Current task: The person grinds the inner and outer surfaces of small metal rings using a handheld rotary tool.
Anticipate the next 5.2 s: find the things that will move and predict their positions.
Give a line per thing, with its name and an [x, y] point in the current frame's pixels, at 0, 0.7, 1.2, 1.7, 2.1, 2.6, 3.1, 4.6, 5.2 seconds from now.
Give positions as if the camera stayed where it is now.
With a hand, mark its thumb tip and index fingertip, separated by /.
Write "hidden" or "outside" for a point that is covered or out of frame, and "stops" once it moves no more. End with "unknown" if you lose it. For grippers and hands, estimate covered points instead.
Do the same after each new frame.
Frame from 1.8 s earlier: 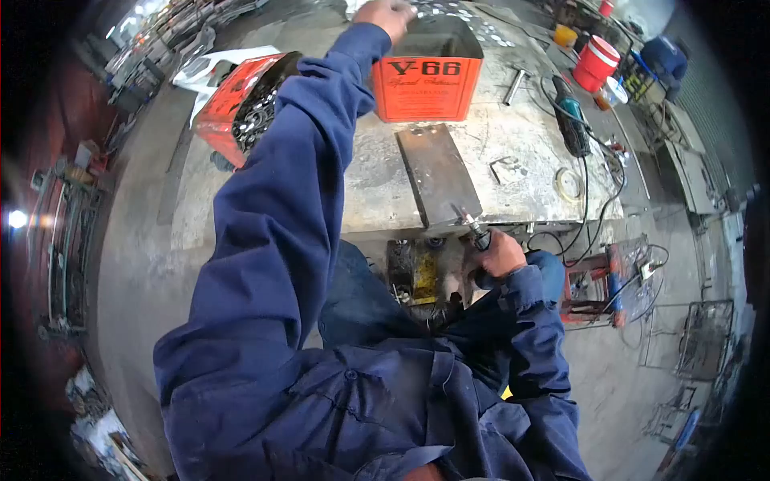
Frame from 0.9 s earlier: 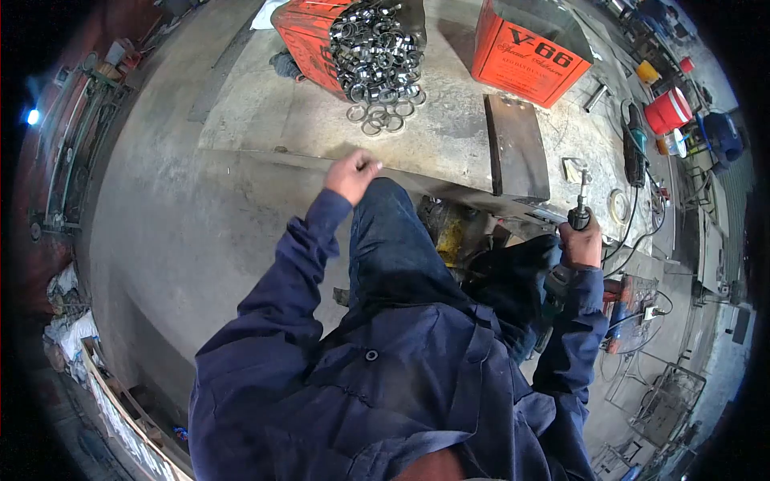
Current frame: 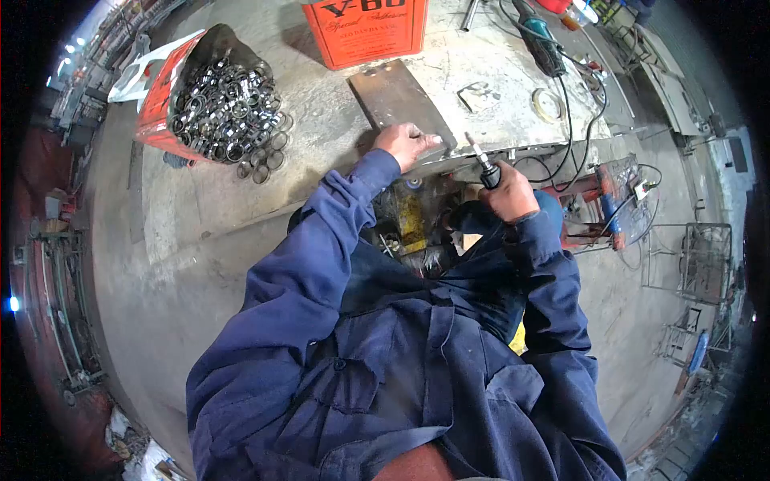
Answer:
handheld rotary grinder: [490, 176] [452, 165] [449, 168] [443, 178] [448, 172] [447, 176] [448, 175] [448, 177] [486, 178]
small metal ring: [431, 141] [426, 137] [425, 138] [422, 143] [422, 144] [422, 144] [423, 144] [425, 141] outside
left hand: [434, 138]/[419, 143] [426, 138]/[418, 144] [423, 142]/[418, 151] [419, 148]/[415, 156] [417, 150]/[413, 156] [420, 150]/[416, 156] [421, 151]/[415, 157] [423, 143]/[418, 152] outside
right hand: [482, 188]/[492, 170] [457, 181]/[461, 176] [452, 186]/[457, 179] [448, 192]/[454, 183] [454, 188]/[459, 183] [455, 190]/[459, 181] [456, 191]/[459, 182] [453, 191]/[454, 176] [479, 195]/[486, 179]

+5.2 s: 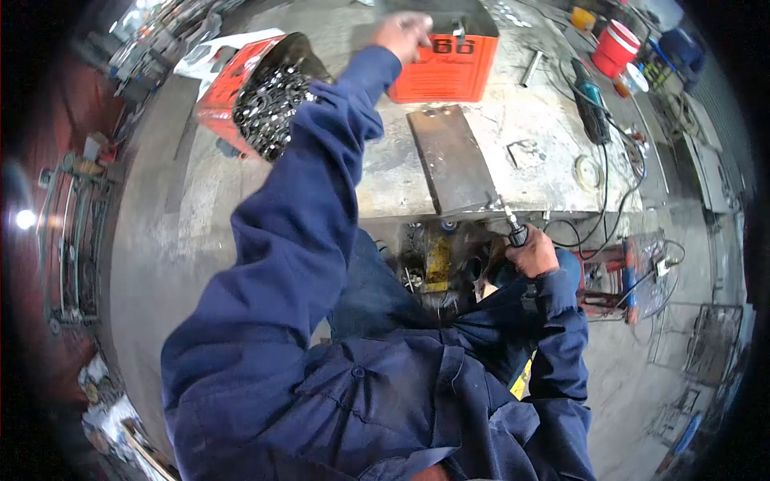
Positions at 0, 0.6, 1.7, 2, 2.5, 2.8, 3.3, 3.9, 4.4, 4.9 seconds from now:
handheld rotary grinder: [519, 236] [525, 231] [507, 238] [494, 224] [483, 223] [482, 224] [480, 226] [485, 226] [490, 228] [510, 228]
small metal ring: hidden [327, 176] [478, 189] [476, 189] [471, 190] [471, 190] [471, 190] [471, 191] [468, 192] hidden
left hand: [432, 23]/[430, 31] [326, 184]/[322, 178] [478, 188]/[466, 194] [475, 186]/[464, 192] [468, 193]/[462, 201] [468, 195]/[463, 202] [468, 195]/[462, 201] [467, 194]/[461, 200] [466, 194]/[460, 200] [364, 32]/[349, 45]
right hand: [508, 251]/[518, 237] [510, 248]/[518, 239] [502, 254]/[510, 245] [497, 239]/[500, 234] [487, 240]/[491, 233] [487, 243]/[490, 236] [484, 243]/[489, 238] [487, 243]/[493, 237] [492, 242]/[494, 232] [501, 249]/[503, 234]

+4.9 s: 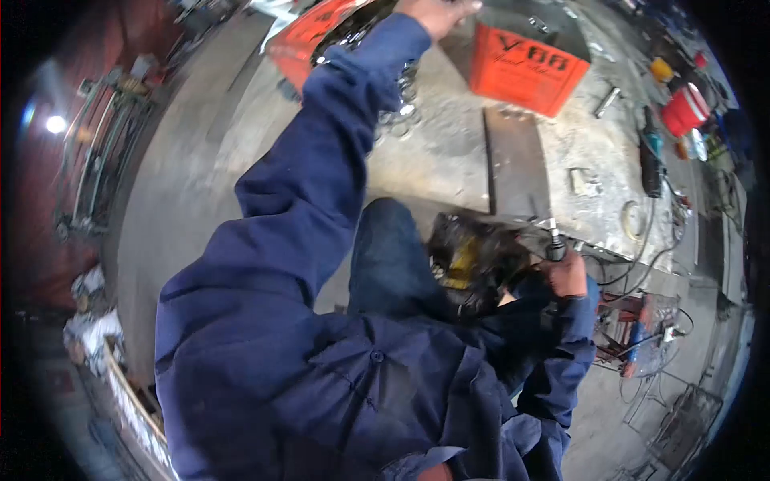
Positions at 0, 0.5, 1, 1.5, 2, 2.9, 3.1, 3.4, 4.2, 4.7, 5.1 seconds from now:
handheld rotary grinder: [556, 249] [557, 253] [561, 260] [558, 258] [539, 245] [526, 240] [532, 238] [533, 236] [528, 240] [534, 236] [547, 253]
small metal ring: hidden [380, 155] [528, 196] stops
left hand: [475, 16]/[454, 24] [378, 165]/[376, 156] [531, 192]/[520, 197] [538, 201]/[523, 200] [531, 198]/[522, 203] [520, 206]/[515, 209] [519, 205]/[513, 209] [522, 203]/[515, 206] [522, 204]/[514, 209] [520, 203]/[514, 208] [528, 199]/[519, 201]
right hand: [542, 267]/[547, 253] [545, 265]/[554, 248] [550, 273]/[560, 265] [549, 271]/[558, 265] [539, 259]/[540, 254] [527, 254]/[530, 250] [528, 254]/[536, 250] [530, 252]/[538, 247] [526, 255]/[533, 249] [529, 253]/[537, 247] [542, 266]/[548, 261]

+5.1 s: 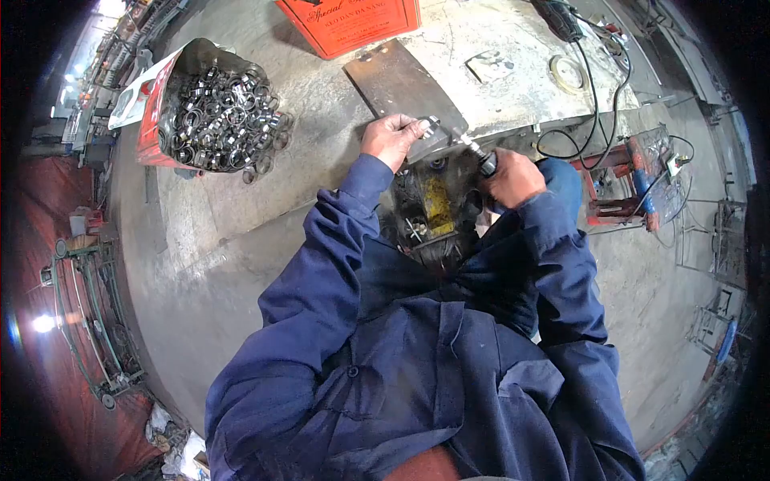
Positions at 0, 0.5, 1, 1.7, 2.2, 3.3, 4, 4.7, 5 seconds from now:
handheld rotary grinder: [487, 164] [503, 163] [504, 161] [490, 167] [465, 157] hidden [459, 163] [459, 165] [488, 167]
small metal ring: [431, 123] outside hidden hidden hidden hidden hidden hidden hidden
small metal ring: hidden hidden [281, 139] [440, 125] [438, 123] [437, 124] [431, 130] stops
left hand: [427, 125]/[422, 132] outside [282, 150]/[278, 143] [440, 124]/[432, 135] [436, 128]/[433, 137] [439, 124]/[430, 138] [432, 130]/[427, 143] [431, 126]/[423, 143] [431, 120]/[420, 135]
right hand: [489, 180]/[494, 171] [497, 182]/[507, 163] [496, 177]/[507, 161] [494, 183]/[498, 173] [474, 175]/[477, 166] unknown

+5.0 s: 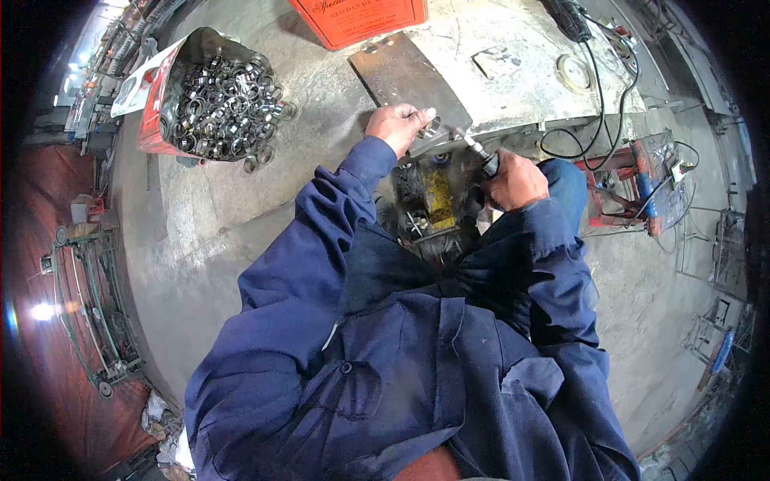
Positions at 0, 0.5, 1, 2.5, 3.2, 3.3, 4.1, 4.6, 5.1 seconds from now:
handheld rotary grinder: [491, 164] [497, 164] [500, 160] [472, 156] [461, 151] stops
small metal ring: [430, 124] outside hidden hidden hidden hidden hidden hidden hidden
small metal ring: hidden hidden [263, 132] [436, 120] stops
left hand: [434, 113]/[423, 128] outside [260, 135]/[253, 134] [432, 121]/[427, 129] [424, 131]/[424, 134] stops
right hand: [493, 180]/[498, 170] [494, 183]/[504, 167] [496, 179]/[504, 162] [479, 173]/[485, 161] [471, 166]/[474, 158] [470, 168]/[474, 160] stops

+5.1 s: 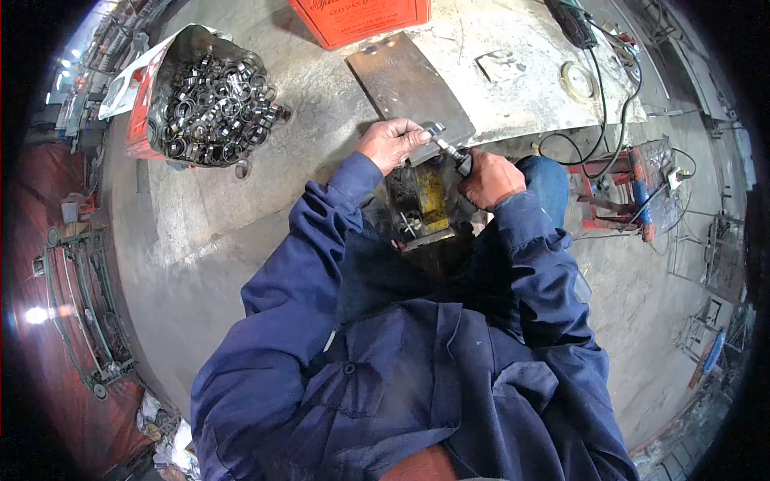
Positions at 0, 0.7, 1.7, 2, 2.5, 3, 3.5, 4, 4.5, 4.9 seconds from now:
handheld rotary grinder: [464, 164] [488, 172] [520, 169] [522, 169] [493, 179] [464, 166] [466, 166] [465, 166] [482, 170] [500, 174]
small metal ring: [242, 171] [242, 171] [237, 171] [272, 157] [441, 133] [439, 131] [441, 129] [439, 130] [426, 131] outside
left hand: [426, 134]/[424, 140] [435, 128]/[425, 139] [242, 162]/[233, 162] [283, 159]/[279, 154] [438, 130]/[433, 136] [432, 137]/[431, 142] [436, 135]/[432, 141] [435, 136]/[431, 142] [425, 132]/[424, 135] outside
right hand: [469, 183]/[476, 166] [488, 189]/[493, 176] [508, 186]/[517, 174] [510, 191]/[519, 162] [495, 194]/[501, 183] [475, 182]/[475, 174] [472, 182]/[477, 171] [470, 183]/[477, 172] [489, 183]/[484, 166] [492, 193]/[501, 174]

